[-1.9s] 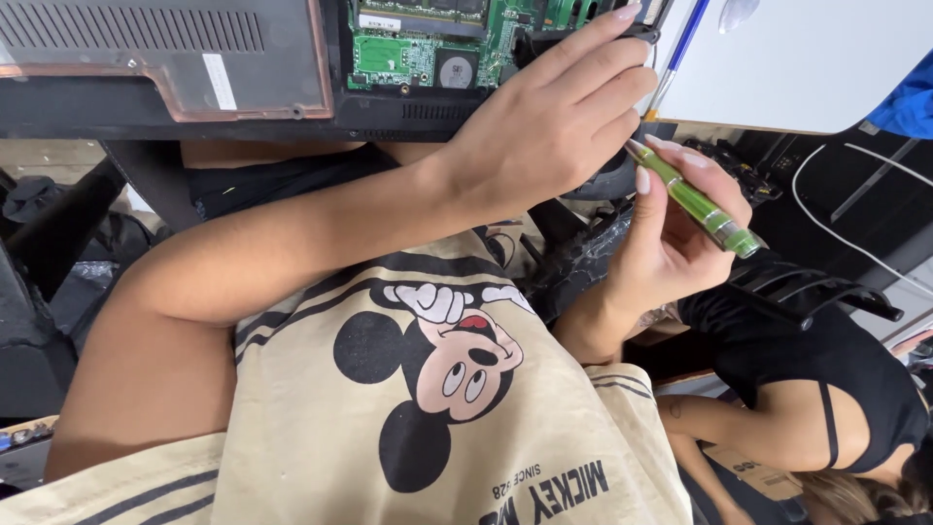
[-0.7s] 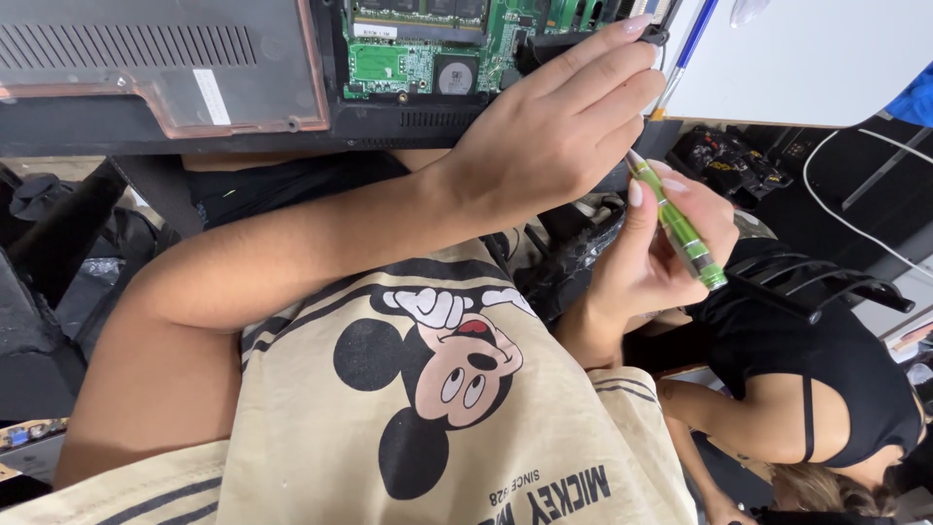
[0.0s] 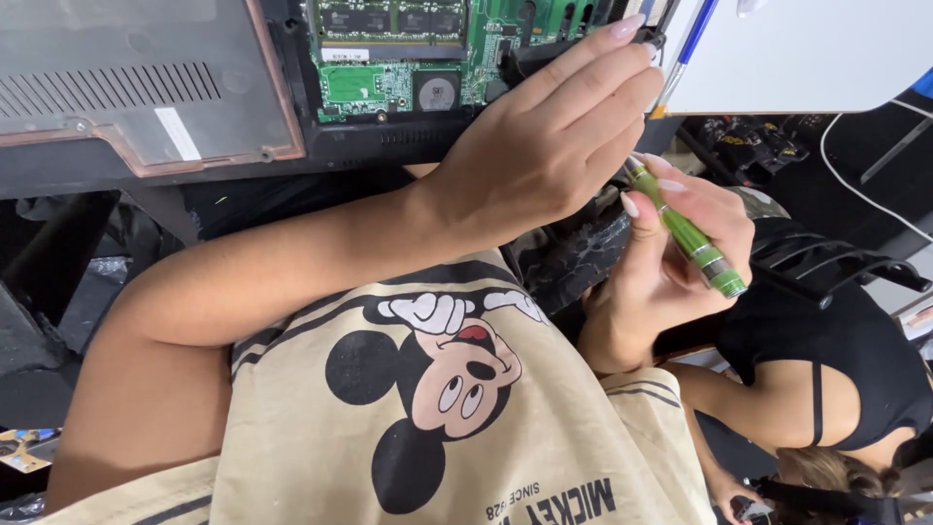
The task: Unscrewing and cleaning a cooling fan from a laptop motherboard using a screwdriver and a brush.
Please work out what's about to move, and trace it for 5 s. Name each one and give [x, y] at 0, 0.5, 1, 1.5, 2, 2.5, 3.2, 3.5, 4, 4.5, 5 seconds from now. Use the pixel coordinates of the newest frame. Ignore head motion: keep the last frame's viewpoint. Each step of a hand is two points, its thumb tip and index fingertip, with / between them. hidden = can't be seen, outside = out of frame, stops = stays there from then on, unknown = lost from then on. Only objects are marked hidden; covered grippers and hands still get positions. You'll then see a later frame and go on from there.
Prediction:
green pen-style screwdriver: [681, 227] [665, 238] [671, 235] [684, 240] [676, 243] [681, 249] [680, 248] [685, 248] [687, 253] [694, 230] [692, 233]
black laptop cooling fan: [563, 61] [559, 60] [564, 63] [587, 80] [586, 73] [583, 78] [578, 85] [580, 85] [584, 87] hidden hidden
left hand: [642, 101]/[651, 91] [641, 111]/[625, 125] [653, 121]/[628, 146] [666, 134]/[638, 159] [663, 136]/[630, 169] [665, 142]/[649, 165] [667, 148]/[634, 171] [668, 146]/[625, 180] [670, 142]/[629, 176] [630, 106]/[599, 137] [634, 112]/[603, 134]
right hand: [635, 195]/[664, 198] [630, 195]/[631, 190] [656, 214]/[668, 213] [671, 223]/[699, 227] [666, 235]/[719, 246] [670, 248]/[719, 250] [662, 244]/[710, 240] [654, 248]/[748, 239] [659, 247]/[707, 240] [699, 243]/[752, 242] [691, 236]/[737, 242]

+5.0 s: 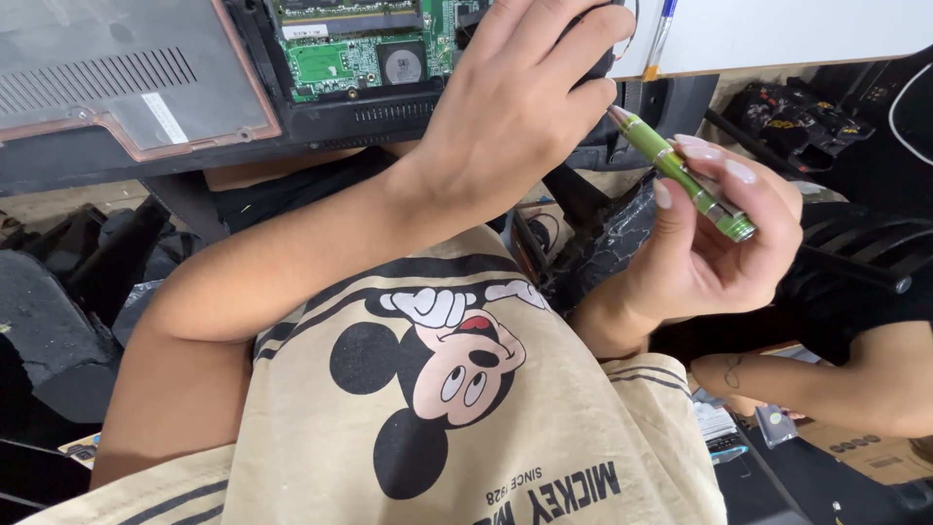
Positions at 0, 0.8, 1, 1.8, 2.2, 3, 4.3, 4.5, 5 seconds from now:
green pen-style screwdriver: [678, 171] [665, 166] [670, 163] [677, 157] [680, 148] [663, 154] [697, 153] [693, 150] [697, 141]
left hand: [611, 57]/[583, 87] [601, 38]/[571, 84] [601, 38]/[572, 82] [596, 45]/[567, 88] [597, 45]/[570, 86] [603, 45]/[570, 85] [612, 94]/[601, 91] [621, 91]/[607, 90] [610, 92]/[615, 83]
right hand: [678, 174]/[728, 173] [661, 170]/[765, 200] [659, 173]/[737, 203] [697, 161]/[749, 163] [706, 139]/[750, 145] [684, 173]/[781, 155] [684, 162]/[756, 179] [664, 172]/[743, 193] [686, 164]/[719, 162]

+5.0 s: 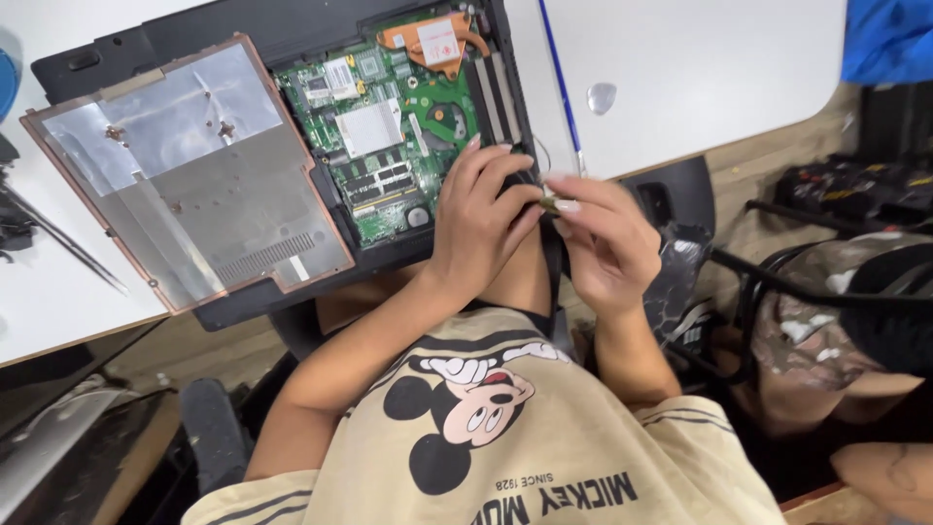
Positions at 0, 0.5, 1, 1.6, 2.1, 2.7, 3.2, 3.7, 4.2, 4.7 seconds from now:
green pen-style screwdriver: [550, 204] [585, 204] [578, 209] [584, 210] [672, 186] [648, 136] [645, 136] [625, 210] [540, 275] [543, 271]
black laptop cooling fan: hidden [511, 188] [507, 194] [507, 193] [503, 204] [490, 205] [490, 205] [490, 205] [501, 209] [509, 201]
right hand: [556, 218]/[562, 210] [582, 214]/[607, 206] [576, 218]/[603, 214] [600, 217]/[614, 215] [692, 182]/[738, 176] [672, 126]/[707, 112] [669, 124]/[698, 112] [644, 204]/[689, 185] [544, 286]/[580, 274] [551, 281]/[593, 281]

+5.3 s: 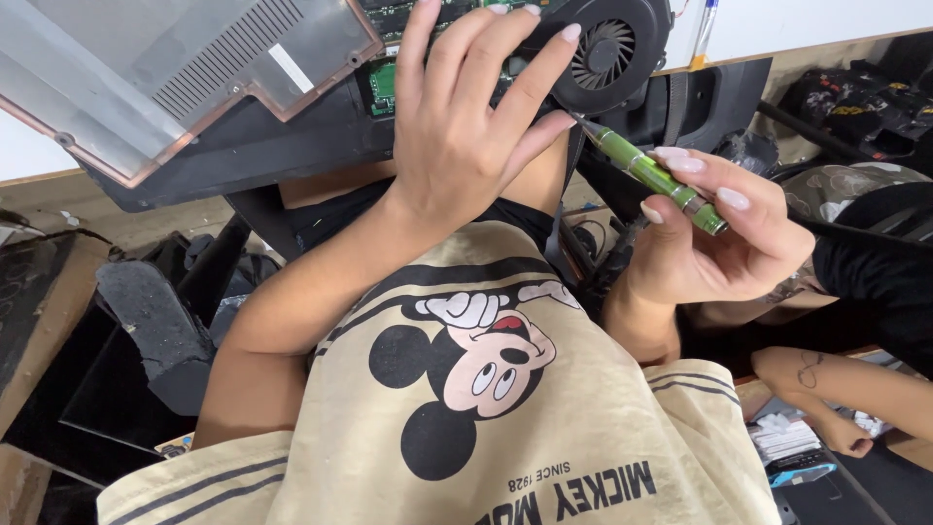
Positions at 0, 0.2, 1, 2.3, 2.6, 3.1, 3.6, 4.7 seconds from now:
green pen-style screwdriver: [653, 175] [649, 173] [631, 178] [605, 124] [626, 127] [642, 151] [630, 144] [616, 152]
black laptop cooling fan: [602, 52] [603, 52] [608, 55] [614, 41] [617, 37] [612, 40] [615, 31] [627, 31]
left hand: [579, 89]/[565, 37] [584, 89]/[561, 35] [580, 93]/[561, 38] [549, 34]/[560, 16] [550, 33]/[560, 11] [557, 38]/[553, 14] [586, 69]/[593, 88] [590, 66]/[579, 96]
right hand: [666, 196]/[733, 208] [661, 193]/[732, 204] [632, 203]/[697, 212] [669, 196]/[655, 172] [646, 163]/[697, 116] [656, 186]/[691, 169] [641, 172]/[696, 136] [614, 181]/[683, 181]

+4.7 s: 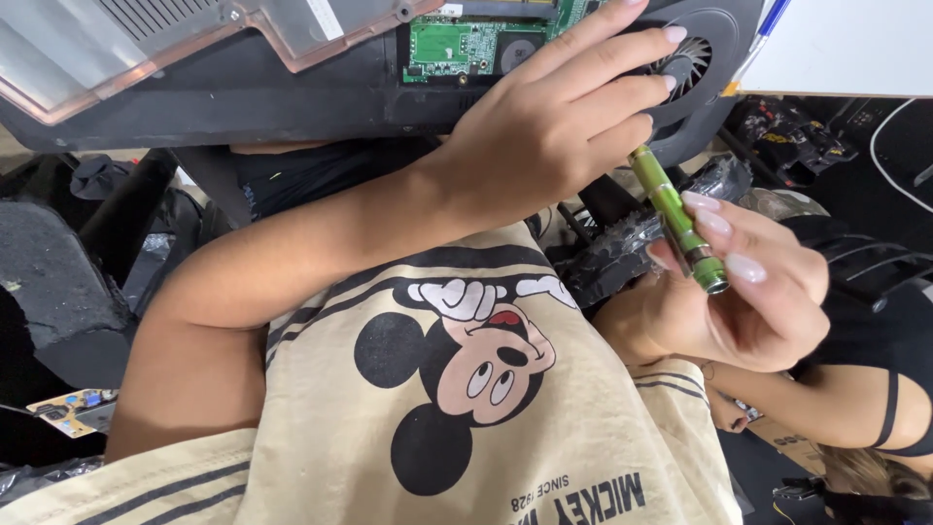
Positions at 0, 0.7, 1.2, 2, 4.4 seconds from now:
green pen-style screwdriver: [674, 211] [694, 212] [704, 216] [695, 220] [656, 213]
black laptop cooling fan: [678, 64] [672, 62] [678, 59] [679, 72] [717, 82]
left hand: [655, 106]/[630, 132] [687, 162]/[693, 137] [702, 178]/[702, 137] [697, 137]/[677, 154] [684, 159]/[670, 156]
right hand: [660, 236]/[747, 264] [706, 233]/[755, 246] [710, 239]/[764, 258] [698, 236]/[750, 258] unknown

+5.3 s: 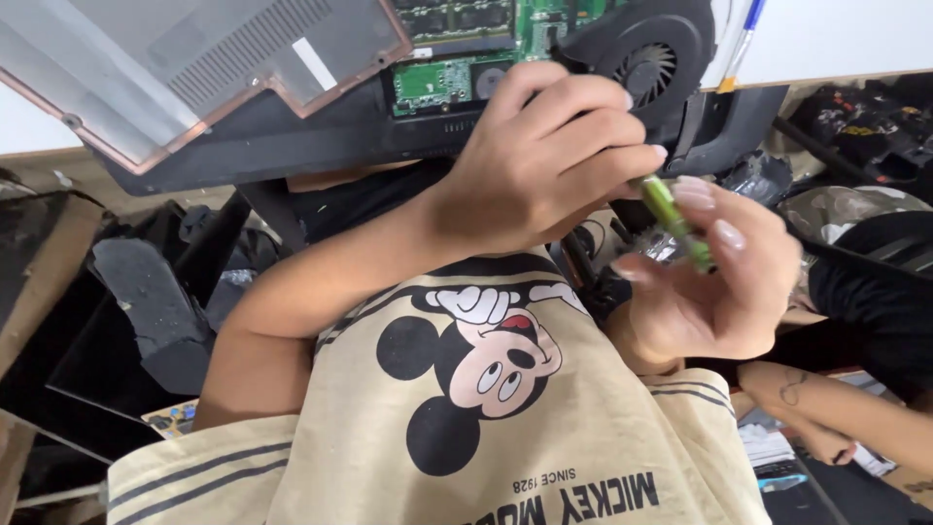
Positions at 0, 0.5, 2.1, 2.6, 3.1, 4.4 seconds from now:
green pen-style screwdriver: [674, 219] [681, 199] [806, 222] [815, 216] [725, 202] [624, 134]
black laptop cooling fan: [643, 73] [630, 65] [630, 58] [630, 58] [630, 58] [621, 65]
left hand: [645, 183]/[652, 153] [640, 150]/[628, 136] unknown
right hand: [635, 251]/[720, 231] [669, 202]/[731, 203] [826, 232]/[863, 230] [833, 232]/[865, 223] [737, 227]/[782, 212] [630, 162]/[685, 155]

